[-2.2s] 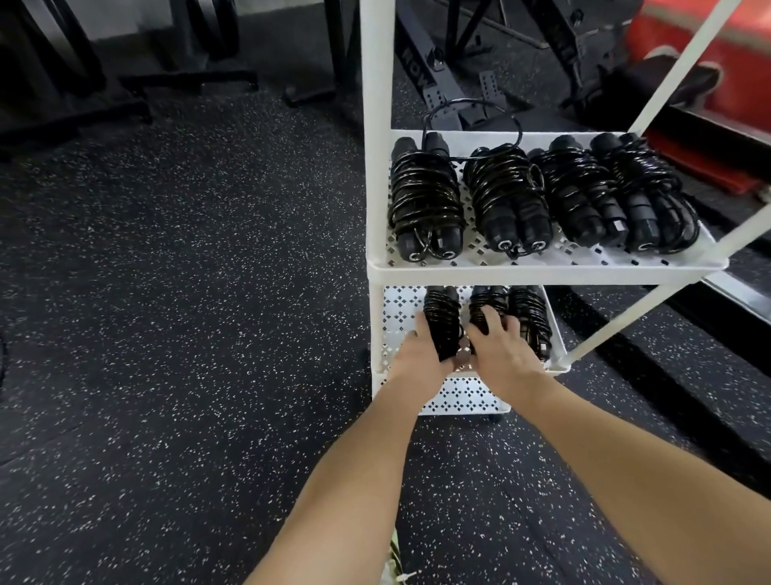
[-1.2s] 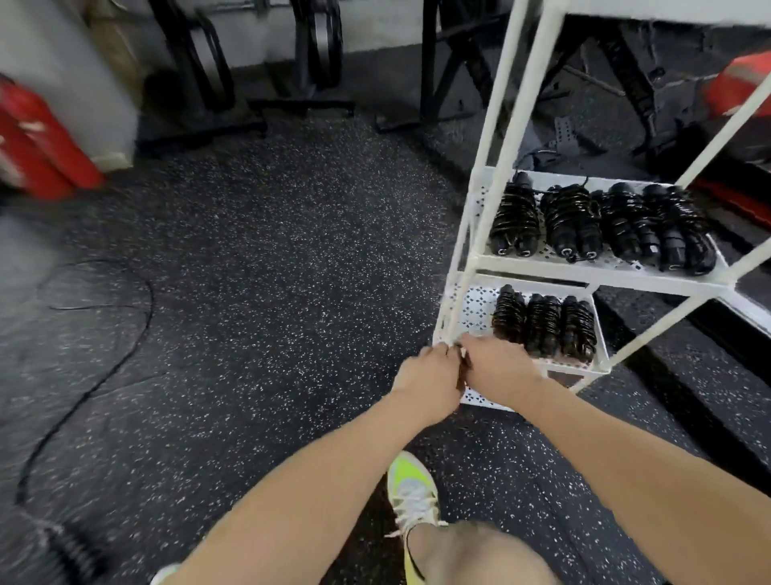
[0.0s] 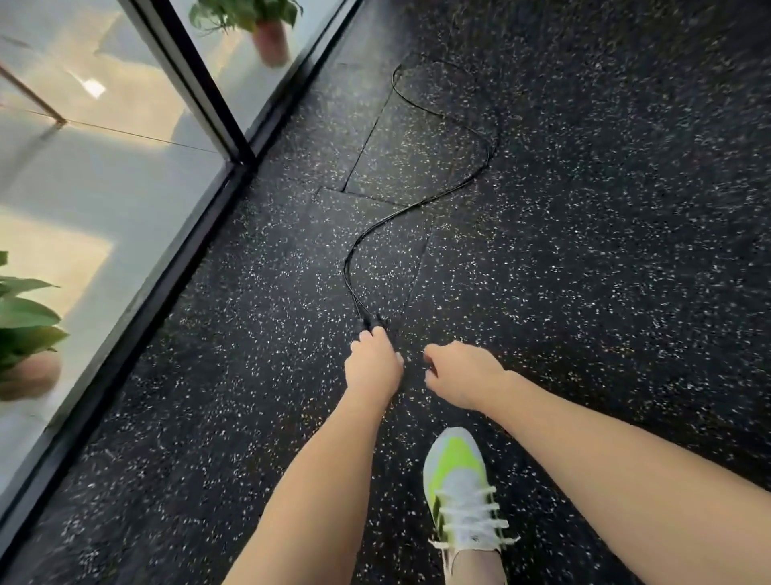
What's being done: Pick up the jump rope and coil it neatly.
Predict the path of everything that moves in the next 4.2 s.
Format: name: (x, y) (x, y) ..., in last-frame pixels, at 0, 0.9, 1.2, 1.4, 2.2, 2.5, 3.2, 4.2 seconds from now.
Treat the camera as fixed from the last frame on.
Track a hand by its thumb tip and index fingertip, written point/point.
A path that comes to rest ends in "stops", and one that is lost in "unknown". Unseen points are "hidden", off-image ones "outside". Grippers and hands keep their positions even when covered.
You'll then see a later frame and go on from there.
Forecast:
black jump rope: (375, 326) (436, 310) outside outside hidden hidden hidden hidden
left hand: (398, 351)/(378, 338) (437, 346)/(409, 306) (672, 373)/(678, 278) outside unknown
right hand: (427, 366)/(433, 362) (487, 335)/(482, 315) (732, 344)/(701, 265) outside unknown

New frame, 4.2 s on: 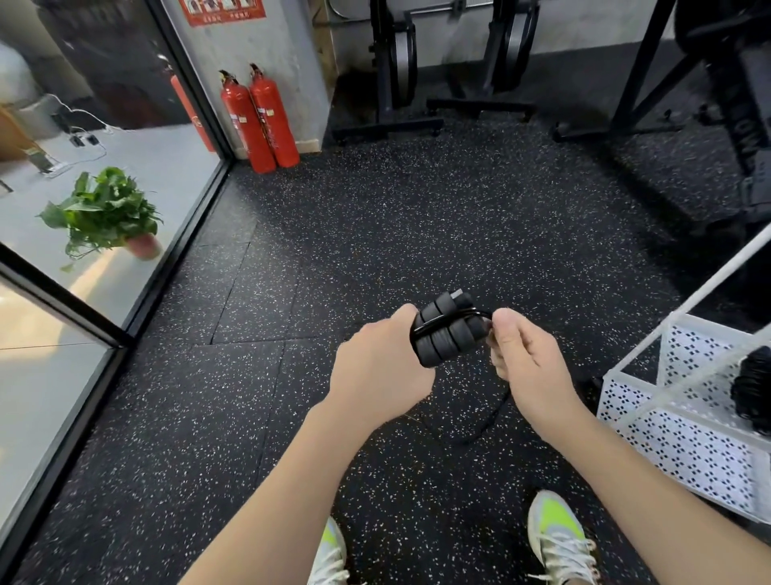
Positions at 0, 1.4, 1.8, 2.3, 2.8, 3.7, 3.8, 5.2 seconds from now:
black jump rope: (438, 334) (449, 392) (436, 351) (415, 363) (457, 396) (465, 372) (450, 356) (475, 405)
left hand: (422, 354)/(414, 338) (405, 395)/(429, 368) (402, 364)/(407, 344) (391, 372)/(386, 356) (421, 402)/(432, 379) (422, 382)/(436, 354) (411, 373)/(419, 346) (448, 406)/(451, 384)
right hand: (495, 311)/(493, 350) (476, 358)/(472, 356) (427, 404)/(427, 416) (416, 430)/(442, 451) (458, 375)/(470, 367) (471, 387)/(461, 389) (452, 392)/(444, 402) (468, 372)/(466, 366)

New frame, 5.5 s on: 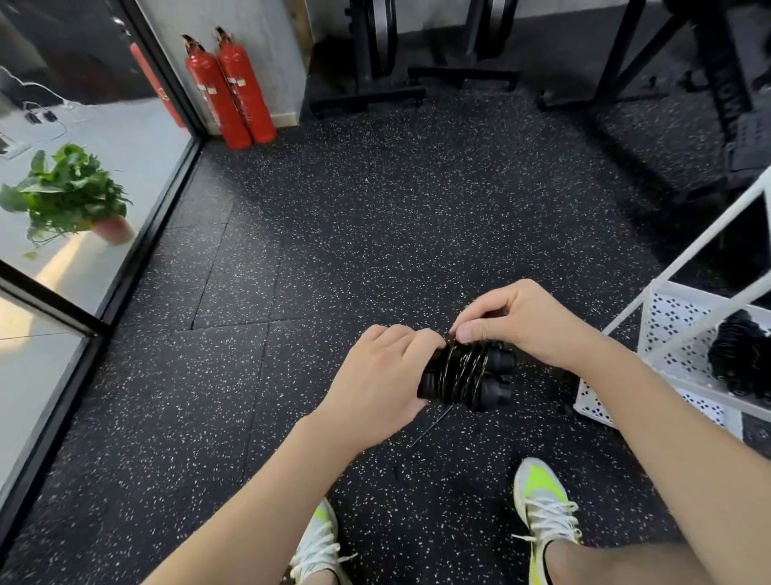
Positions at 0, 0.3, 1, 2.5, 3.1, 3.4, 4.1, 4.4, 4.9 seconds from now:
black jump rope: (460, 374) (450, 371) (405, 306) (415, 317) (408, 330) (445, 365) (435, 327) (408, 320) (391, 310)
left hand: (426, 383)/(435, 347) (420, 378)/(427, 345) (379, 336)/(378, 292) (392, 343)/(389, 305) (371, 354)/(370, 319) (409, 375)/(414, 349) (401, 353)/(403, 312) (383, 343)/(384, 274) (369, 331)/(369, 273)
right hand: (458, 337)/(454, 330) (460, 330)/(455, 331) (382, 385)/(390, 385) (404, 394)/(401, 383) (404, 370)/(410, 381) (426, 340)/(422, 345) (438, 371)/(437, 388) (405, 401)/(400, 342) (425, 351)/(440, 378)

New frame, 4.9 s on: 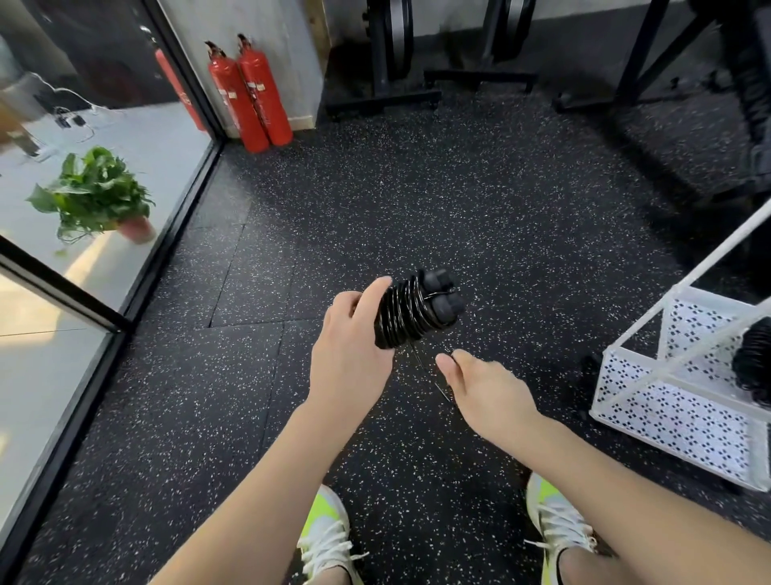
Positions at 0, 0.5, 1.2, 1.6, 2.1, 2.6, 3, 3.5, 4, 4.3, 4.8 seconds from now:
black jump rope: (408, 311) (454, 353) (440, 332) (444, 333) (428, 314) (429, 314) (433, 324) (451, 368) (472, 396) (449, 352) (423, 337)
left hand: (386, 332)/(387, 275) (418, 371)/(420, 286) (402, 362)/(416, 293) (411, 354)/(424, 292) (396, 341)/(397, 282) (394, 347)/(387, 288) (395, 353)/(399, 297) (419, 376)/(434, 328) (429, 382)/(447, 338) (415, 369)/(436, 310) (422, 356)/(425, 302)
right hand: (441, 353)/(456, 381) (490, 362)/(480, 362) (475, 355)/(471, 331) (451, 349)/(442, 297) (415, 354)/(418, 368) (413, 358)/(411, 369) (409, 353)/(434, 376) (443, 303)/(445, 303) (452, 314)/(484, 349) (446, 371)/(458, 348) (436, 348)/(420, 344)

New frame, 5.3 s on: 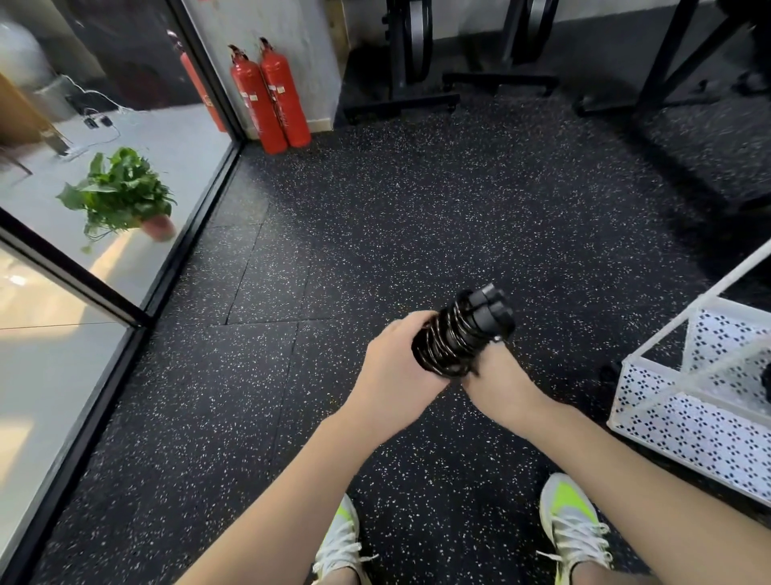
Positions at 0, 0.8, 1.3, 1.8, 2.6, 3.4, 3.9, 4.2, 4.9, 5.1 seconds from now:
black jump rope: (458, 334) (440, 311) (425, 293) (455, 296) (457, 295) (472, 299) (464, 283) (456, 288) (467, 296) (473, 291)
left hand: (453, 358)/(451, 322) (448, 372)/(424, 314) (443, 353)/(403, 303) (469, 367)/(425, 308) (465, 359)/(435, 303) (457, 321)/(455, 306) (439, 309)/(440, 296) (432, 308)/(436, 295) (444, 321)/(451, 306) (441, 314)/(455, 291)
right hand: (457, 360)/(442, 361) (454, 356)/(459, 377) (455, 363)/(439, 316) (441, 332)/(441, 323) (447, 323)/(438, 298) (466, 325)/(485, 324) (461, 320)/(480, 324) (462, 320)/(464, 326) (465, 326)/(462, 327) (477, 320)/(478, 315)

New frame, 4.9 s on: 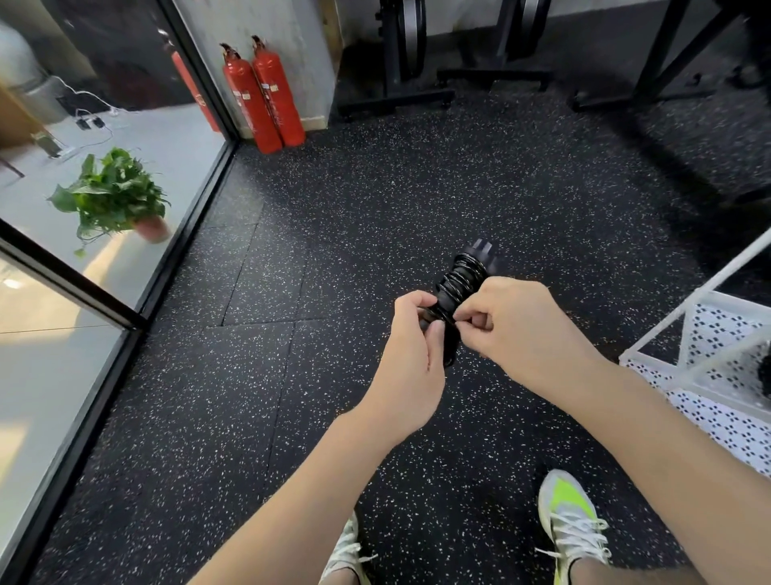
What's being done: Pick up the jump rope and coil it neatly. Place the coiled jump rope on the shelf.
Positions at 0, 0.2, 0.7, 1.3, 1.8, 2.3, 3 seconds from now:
black jump rope: (460, 294) (466, 289) (462, 280) (521, 283) (763, 392) outside (754, 341)
left hand: (437, 320)/(444, 305) (434, 313)/(448, 290) (419, 303)/(429, 282) (528, 355)/(509, 292) outside/(753, 375) outside (753, 391)/(758, 340)
right hand: (458, 324)/(455, 326) (471, 318)/(472, 313) (504, 283)/(507, 281) (505, 278)/(528, 268) outside/(762, 371) outside (767, 390)/outside

